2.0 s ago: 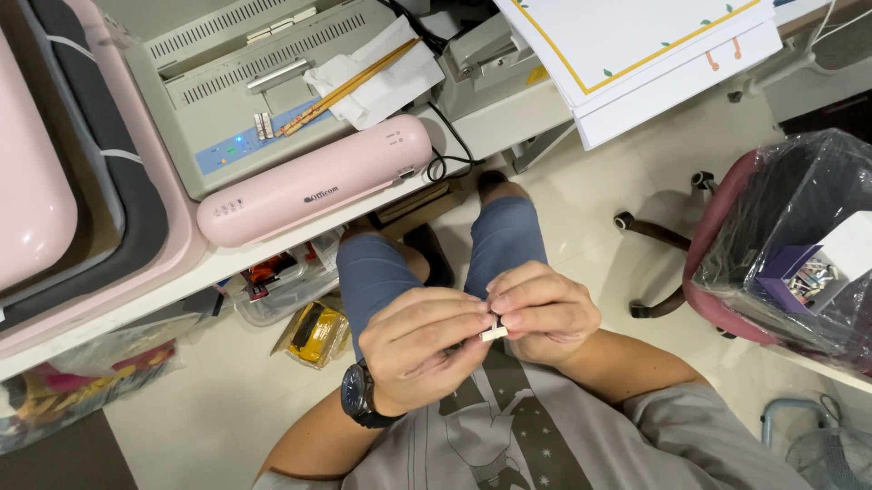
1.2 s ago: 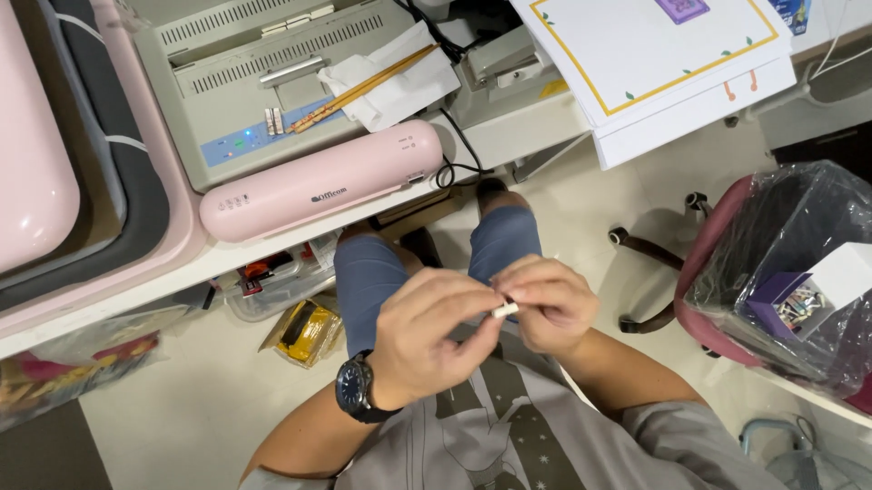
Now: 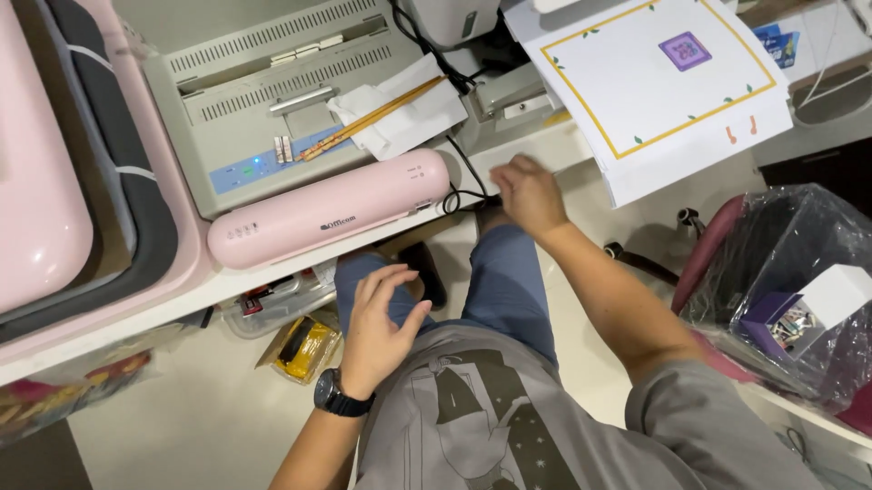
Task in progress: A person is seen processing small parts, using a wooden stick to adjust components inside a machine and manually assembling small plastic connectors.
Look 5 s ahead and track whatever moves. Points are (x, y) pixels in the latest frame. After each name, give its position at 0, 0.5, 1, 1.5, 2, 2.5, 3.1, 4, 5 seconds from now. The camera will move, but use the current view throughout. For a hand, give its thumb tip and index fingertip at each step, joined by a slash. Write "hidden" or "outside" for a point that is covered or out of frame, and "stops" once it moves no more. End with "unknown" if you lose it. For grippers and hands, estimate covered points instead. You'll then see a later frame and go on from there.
pair of small white printed connector pieces: (283, 148) (283, 148) (283, 148) (283, 148) (279, 146) (345, 177) (402, 236) (408, 238) (414, 249)
left hand: (427, 303)/(417, 275) (427, 299)/(415, 274) (431, 301)/(423, 275) (347, 259)/(350, 255) (288, 152)/(269, 146) (352, 192)/(337, 172) (410, 248)/(390, 224) (412, 252)/(385, 220) (416, 260)/(404, 224)
right hand: (492, 175)/(493, 177) (490, 181)/(492, 181) (578, 135)/(579, 139) (555, 154)/(553, 159) (453, 224)/(452, 226) (424, 209)/(422, 193) (406, 236)/(403, 224) (410, 241)/(410, 224) (426, 248)/(413, 232)

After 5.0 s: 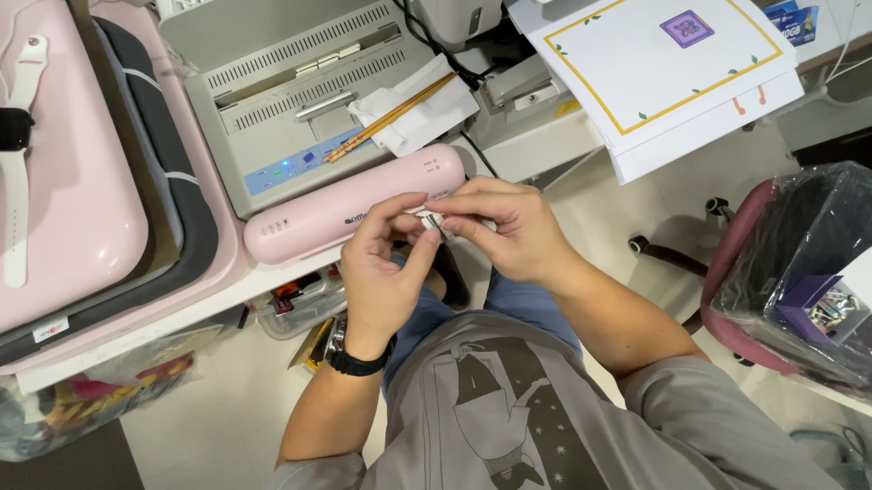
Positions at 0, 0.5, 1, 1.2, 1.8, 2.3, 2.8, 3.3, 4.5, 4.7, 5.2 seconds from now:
pair of small white printed connector pieces: (432, 220) (439, 227) (441, 226) (451, 237) (460, 253) (462, 246) (470, 254) (474, 256) (473, 250) (471, 248) (472, 242)
left hand: (435, 232)/(422, 198) (438, 237)/(429, 190) (439, 239)/(430, 189) (447, 243)/(433, 185) (456, 261)/(444, 195) (467, 256)/(458, 208) (471, 262)/(469, 217) (473, 262)/(471, 217) (469, 253)/(466, 219) (474, 254)/(470, 217) (478, 249)/(467, 245)
right hand: (443, 218)/(430, 202) (452, 229)/(433, 208) (461, 223)/(442, 207) (462, 224)/(440, 217) (474, 236)/(456, 222) (468, 243)/(461, 228) (476, 248)/(469, 234) (475, 249)/(470, 237) (478, 251)/(471, 233) (481, 251)/(473, 227) (479, 245)/(472, 223)

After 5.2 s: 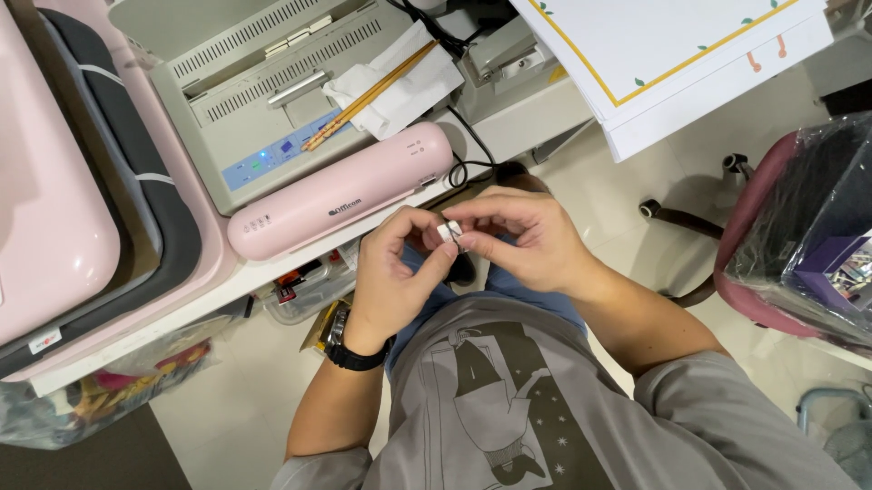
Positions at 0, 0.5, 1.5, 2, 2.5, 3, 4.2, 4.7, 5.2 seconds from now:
pair of small white printed connector pieces: (450, 234) (460, 251) (452, 260) (448, 278) (457, 270) (462, 272) (489, 306) (482, 284) (480, 287)
left hand: (457, 242)/(445, 237) (458, 250)/(453, 245) (434, 267)/(429, 238) (448, 282)/(445, 276) (461, 276)/(452, 277) (467, 280)/(460, 274) (492, 309)/(486, 303) (483, 291)/(473, 286) (482, 287)/(477, 286)
right hand: (457, 237)/(448, 214) (463, 254)/(462, 240) (461, 258)/(459, 238) (462, 277)/(455, 254) (468, 273)/(466, 271) (469, 277)/(466, 270) (492, 304)/(483, 294) (494, 284)/(493, 272) (491, 273)/(491, 270)

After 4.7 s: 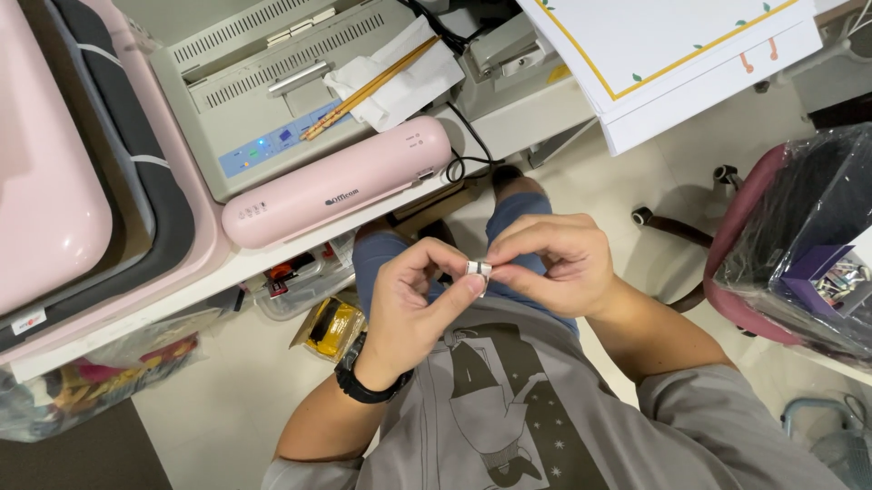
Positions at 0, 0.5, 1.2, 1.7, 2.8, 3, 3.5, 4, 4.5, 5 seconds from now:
pair of small white printed connector pieces: (480, 272) (478, 275) (492, 301) (493, 300) (473, 270) (464, 277) (458, 264) (454, 252) stops
left hand: (481, 279)/(470, 275) (480, 274)/(474, 274) (491, 294)/(485, 297) (490, 299)/(487, 299) (442, 265)/(464, 273) (458, 275)/(460, 280) (460, 266)/(450, 271) (459, 256)/(451, 262) (461, 255)/(449, 245) (459, 251)/(452, 244)
right hand: (492, 272)/(492, 260) (489, 261)/(489, 258) (493, 299)/(490, 287) (496, 302)/(494, 273) (499, 271)/(491, 279) (481, 283)/(476, 303) (472, 279)/(469, 262) (464, 264)/(461, 253) (459, 246)/(459, 240) (462, 246)/(460, 239)

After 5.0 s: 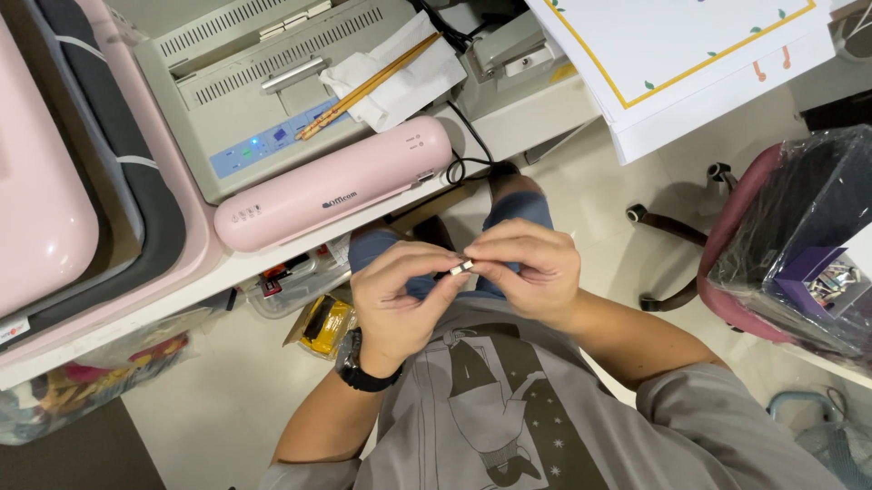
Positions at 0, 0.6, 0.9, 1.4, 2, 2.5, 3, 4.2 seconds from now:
pair of small white printed connector pieces: (461, 267) (467, 272) (474, 258) (523, 124) (499, 135) (496, 135) (478, 159) (465, 292)
left hand: (467, 267)/(460, 261) (474, 274)/(467, 267) (479, 263)/(467, 250) (420, 255)/(405, 236) (409, 259)/(396, 241) (410, 261)/(397, 246) (421, 245)/(408, 224) (459, 287)/(456, 285)
right hand: (469, 260)/(467, 253) (475, 262)/(474, 261) (473, 256)/(472, 244) (529, 125)/(533, 122) (504, 136)/(510, 136) (500, 136)/(508, 139) (481, 164)/(480, 154) (468, 288)/(464, 280)

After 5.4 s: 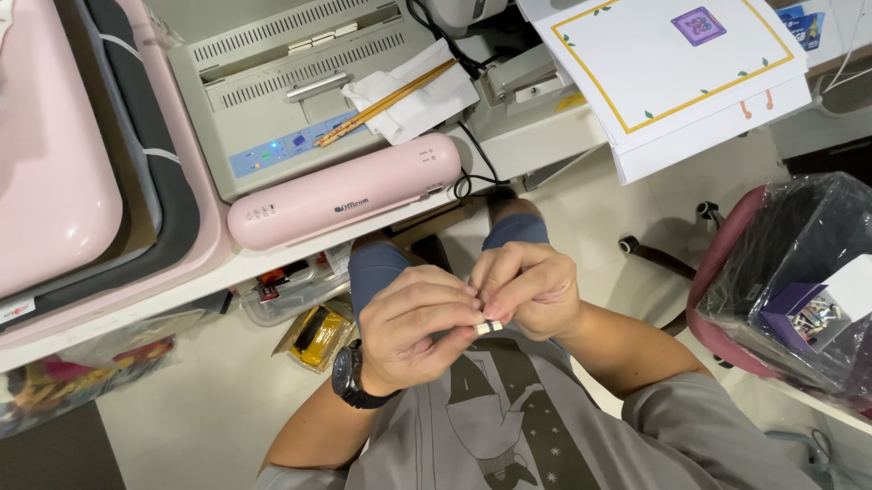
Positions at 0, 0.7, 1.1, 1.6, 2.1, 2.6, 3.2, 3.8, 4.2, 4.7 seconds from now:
pair of small white printed connector pieces: (489, 325) (478, 278) (474, 278) (465, 265) (468, 255) (471, 255) (476, 291) (483, 314) (471, 307) (482, 269)
left hand: (479, 319)/(481, 316) (483, 296)/(470, 273) (460, 277)/(460, 272) (468, 275)/(461, 271) (463, 259)/(462, 260) (472, 262)/(465, 264) (477, 292)/(472, 287) (485, 314)/(477, 314) (475, 304)/(471, 306) (483, 276)/(473, 266)
right hand: (497, 318)/(492, 317) (483, 277)/(477, 264) (476, 279)/(473, 264) (469, 275)/(468, 257) (468, 274)/(467, 261) (470, 271)/(470, 271) (483, 288)/(480, 283) (483, 310)/(487, 312) (478, 298)/(479, 296) (488, 277)/(483, 256)

